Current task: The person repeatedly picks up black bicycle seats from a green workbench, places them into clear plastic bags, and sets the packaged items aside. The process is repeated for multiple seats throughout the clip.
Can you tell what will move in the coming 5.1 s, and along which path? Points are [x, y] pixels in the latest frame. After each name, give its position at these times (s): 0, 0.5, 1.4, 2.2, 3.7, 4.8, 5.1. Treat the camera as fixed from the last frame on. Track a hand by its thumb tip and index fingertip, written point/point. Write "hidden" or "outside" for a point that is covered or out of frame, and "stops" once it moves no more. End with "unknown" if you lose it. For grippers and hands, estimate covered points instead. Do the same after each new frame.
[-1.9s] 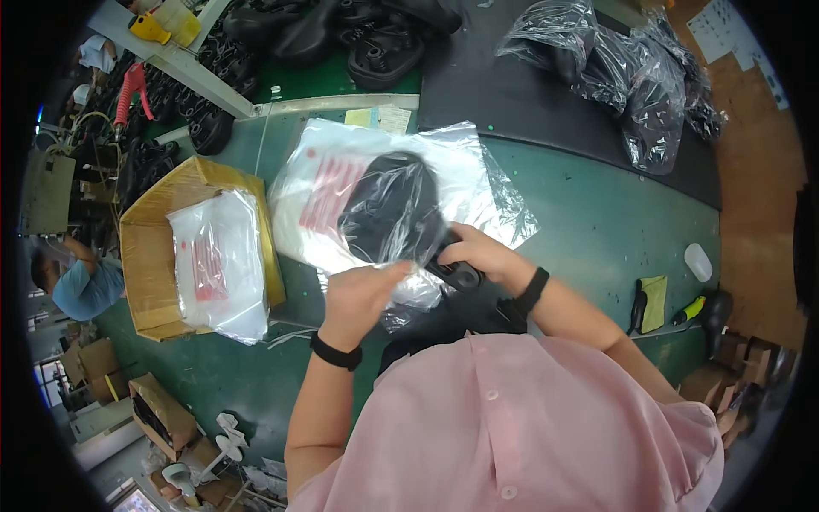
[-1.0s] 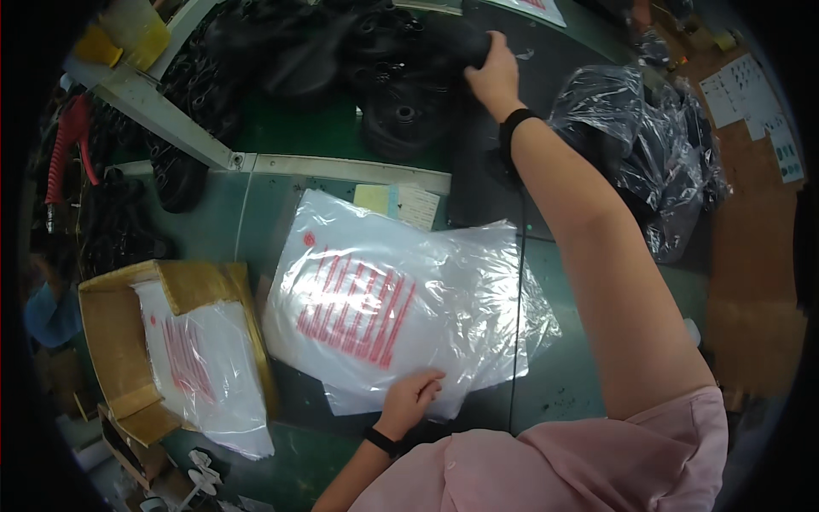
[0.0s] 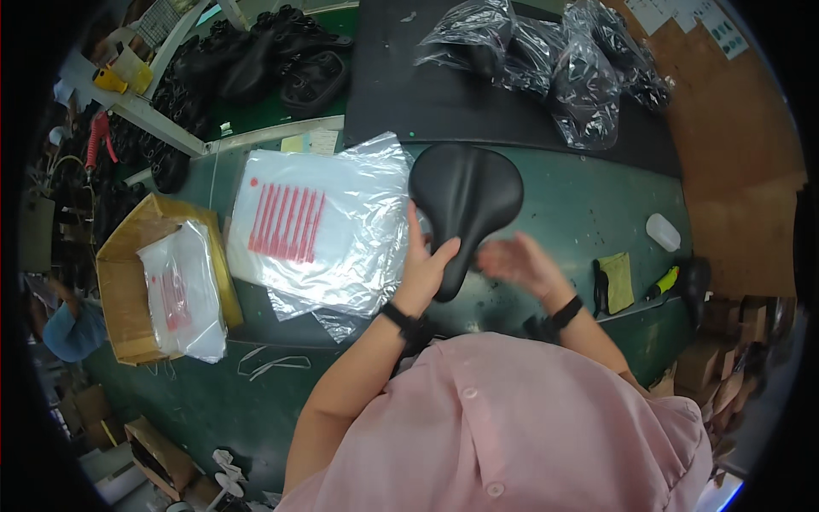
black bicycle seat: [463, 205] [484, 223] [335, 192] [312, 258] [463, 93] [532, 57] [532, 57]
clear plastic bag: [339, 224] [345, 218] [332, 238] [297, 280] [446, 116] [533, 57] [533, 57]
black bicycle seat: [314, 79] [314, 79] [314, 79] [314, 79] [314, 79] [333, 111] [465, 184]
left hand: [454, 245]/[413, 208] [370, 267]/[357, 249] [354, 245]/[351, 247] [257, 250]/[265, 241] [403, 216]/[408, 213] [382, 198]/[381, 194] [316, 263]/[310, 262]
right hand: [514, 230]/[488, 236] [510, 253]/[471, 264] [366, 249]/[359, 244] [372, 290]/[371, 279] [479, 112]/[455, 113] [373, 92]/[376, 84] [502, 153]/[486, 129]

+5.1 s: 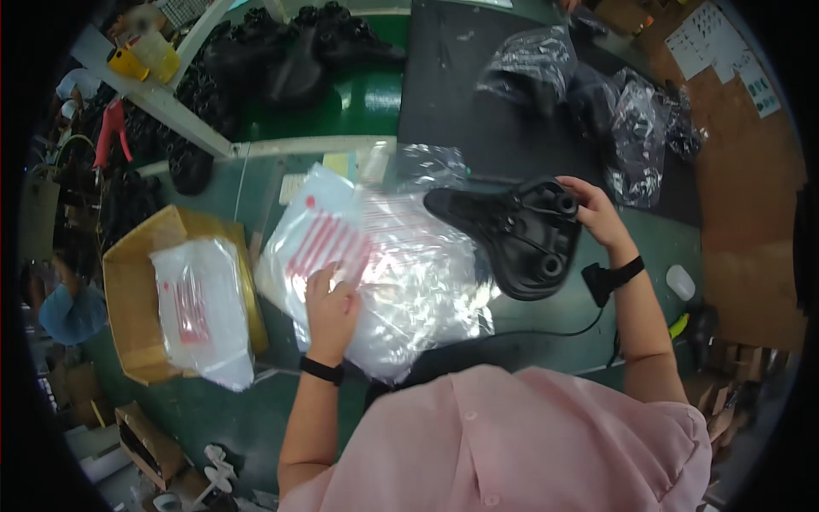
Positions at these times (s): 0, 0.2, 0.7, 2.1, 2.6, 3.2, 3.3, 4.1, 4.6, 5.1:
black bicycle seat: [522, 233] [529, 259] [523, 231] [570, 243] [550, 267] [499, 267] [471, 255] [501, 243] [434, 336] [484, 292]
clear plastic bag: hidden hidden [409, 303] [370, 284] [422, 292] [419, 311] [422, 308] [445, 321] [395, 335] [482, 264]
left hand: [361, 298]/[355, 297] [355, 349]/[350, 345] [384, 368]/[371, 347] [366, 340]/[362, 331] [388, 315]/[391, 318] [440, 280]/[438, 289] [435, 287]/[436, 291] [405, 289]/[407, 288] [354, 286]/[360, 281] [448, 324]/[453, 299]
right hand: [564, 208]/[551, 180] [567, 222]/[545, 203] [502, 286]/[504, 288] [555, 301]/[582, 252] [538, 304]/[549, 274] [501, 337]/[491, 284] [477, 324]/[469, 274] [491, 315]/[503, 256] [469, 358]/[460, 326] [495, 342]/[480, 303]

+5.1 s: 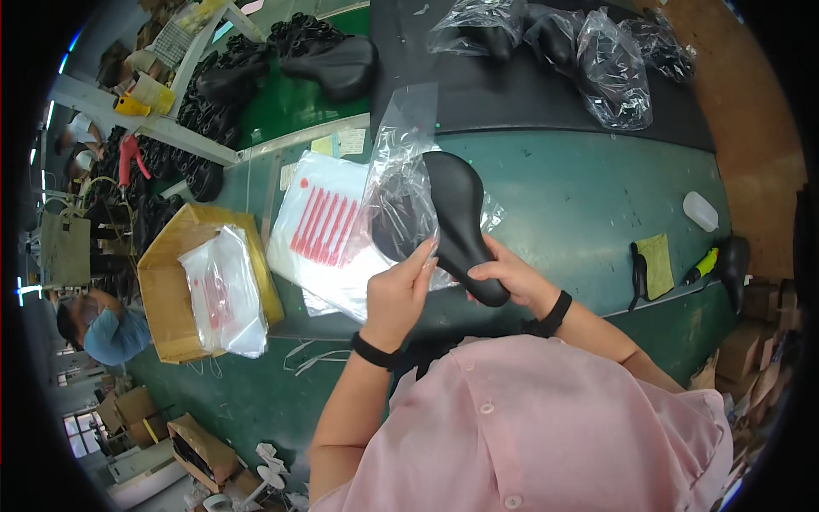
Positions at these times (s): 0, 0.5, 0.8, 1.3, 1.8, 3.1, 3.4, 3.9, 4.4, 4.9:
black bicycle seat: [435, 218] [399, 241] [411, 191] [449, 179] [448, 159] [517, 34] [527, 20] [507, 36] stops
clear plastic bag: [403, 179] [385, 198] [422, 159] [465, 156] [460, 143] [518, 41] [526, 22] [507, 36] stops
black bicycle seat: [335, 67] [335, 67] [335, 67] [335, 67] [335, 67] [335, 67] [340, 61] [329, 102] [415, 249] [442, 408]
left hand: [416, 258]/[416, 233] [359, 198]/[364, 189] [385, 237]/[390, 214] [409, 241]/[412, 221] [429, 205]/[427, 206] [352, 158]/[356, 127] [302, 94]/[299, 58] [336, 168]/[315, 165] [425, 307]/[316, 180] [396, 330]/[383, 209]
right hand: [472, 276]/[462, 243] [446, 276]/[425, 236] [443, 246]/[439, 217] [496, 245]/[471, 216] [509, 221]/[472, 208] [530, 36]/[523, 41] [540, 41]/[542, 37] [368, 164]/[353, 179] [478, 269]/[429, 285] [509, 359]/[469, 370]

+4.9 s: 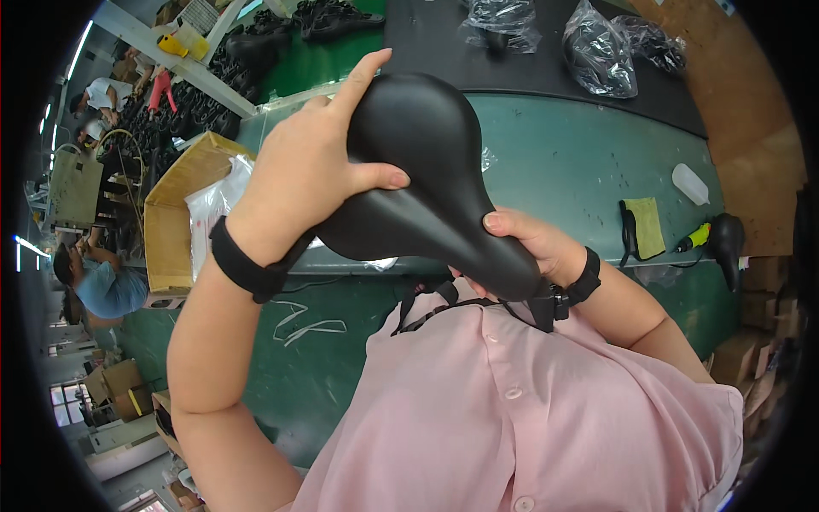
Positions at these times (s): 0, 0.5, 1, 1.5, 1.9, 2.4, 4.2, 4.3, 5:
black bicycle seat: [416, 179] [398, 221] [383, 281] [379, 275] [377, 279] [370, 281] [497, 165] [497, 163] [408, 149]
clear plastic bag: hidden hidden [382, 170] [382, 170] [382, 170] [382, 170] [391, 175] [392, 175] [352, 189]
left hand: [384, 181]/[384, 60] [337, 208]/[347, 149] [345, 262]/[347, 225] [339, 255]/[343, 227] [338, 256]/[343, 231] [326, 260]/[334, 231] [405, 189]/[401, 192] [405, 185]/[402, 189] [294, 170]/[297, 166]
right hand: [489, 215]/[452, 248] [486, 222]/[462, 266] [428, 297]/[452, 272] [416, 276]/[425, 249] [399, 283]/[438, 259] [402, 293]/[422, 260] [514, 191]/[510, 190] [513, 189]/[508, 189] [417, 178]/[420, 161]

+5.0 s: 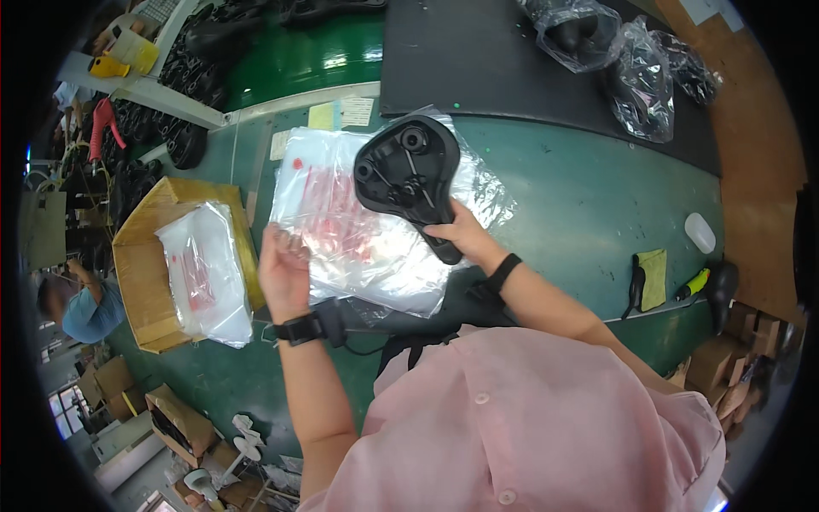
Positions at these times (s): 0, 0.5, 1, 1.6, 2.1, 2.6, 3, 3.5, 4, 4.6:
black bicycle seat: [412, 179] [359, 240] [400, 182] [567, 16] stops
clear plastic bag: [352, 256] [368, 268] [395, 175] [568, 14] stops
black bicycle seat: [326, 9] [326, 9] [326, 9] [326, 9] [331, 6] [499, 124] [513, 206] [408, 186] [390, 216] [408, 203]
clear plastic bag: hidden hidden hidden [368, 202] [368, 202] [381, 222] [377, 230] [370, 248] [375, 268] [403, 209]
left hand: [278, 231]/[280, 224] [339, 234]/[336, 217] [434, 311]/[441, 291] [422, 263]/[419, 229] [407, 263]/[402, 253] [392, 259]/[392, 258] [397, 247]/[399, 252] [381, 248]/[381, 251] [356, 238]/[360, 225] [368, 314]/[381, 301]
right hand: [427, 231]/[428, 201] [421, 258]/[403, 223] [419, 239]/[425, 207] [411, 12]/outside [353, 21]/[363, 25] [566, 171]/[501, 195] [522, 250]/[522, 230] [424, 241]/[432, 207] [450, 255]/[447, 211] [445, 250]/[441, 223]

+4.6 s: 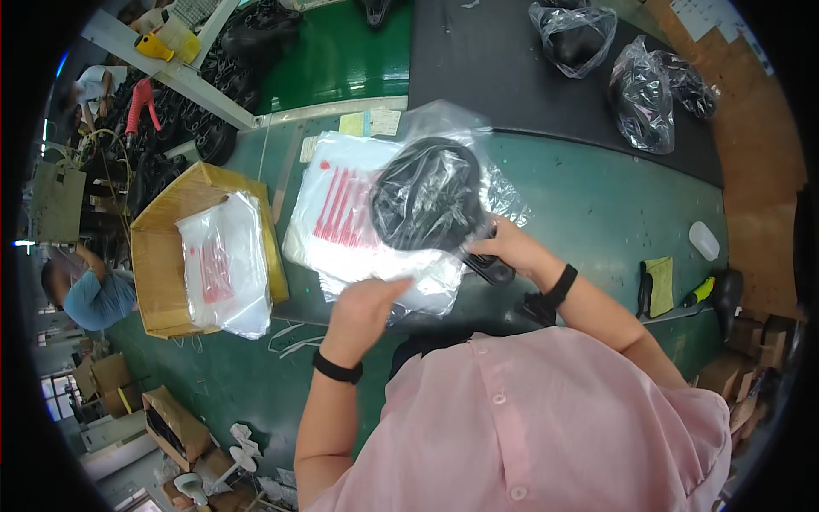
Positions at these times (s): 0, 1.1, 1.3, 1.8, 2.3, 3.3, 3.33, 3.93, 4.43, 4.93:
black bicycle seat: [433, 202] hidden hidden [549, 84] stops
clear plastic bag: [433, 198] hidden hidden [561, 85] stops
black bicycle seat: hidden [256, 49] [258, 42] [380, 69] stops
black bicycle seat: hidden [234, 84] [234, 84] [234, 84] [239, 83] [385, 3] stops
black bicycle seat: hidden [221, 128] [221, 128] [221, 128] [221, 128] [220, 125] [220, 128] [221, 75] [295, 32] [437, 177]
left hand: [392, 299]/[406, 286] [364, 250]/[366, 245] [362, 251]/[364, 249] [362, 246]/[361, 240] [372, 259]/[374, 254] [363, 249]/[362, 243] [364, 251]/[364, 245] [364, 252]/[365, 246] [356, 234]/[359, 231] [415, 189]/[376, 95]
right hand: [466, 246]/[462, 224] [291, 49]/[278, 27] [290, 53]/[295, 34] outside [268, 65]/[263, 51] [257, 98]/[238, 97] [255, 104]/[236, 100] [242, 76]/[252, 72] [362, 28]/[365, 66] [508, 274]/[501, 275]

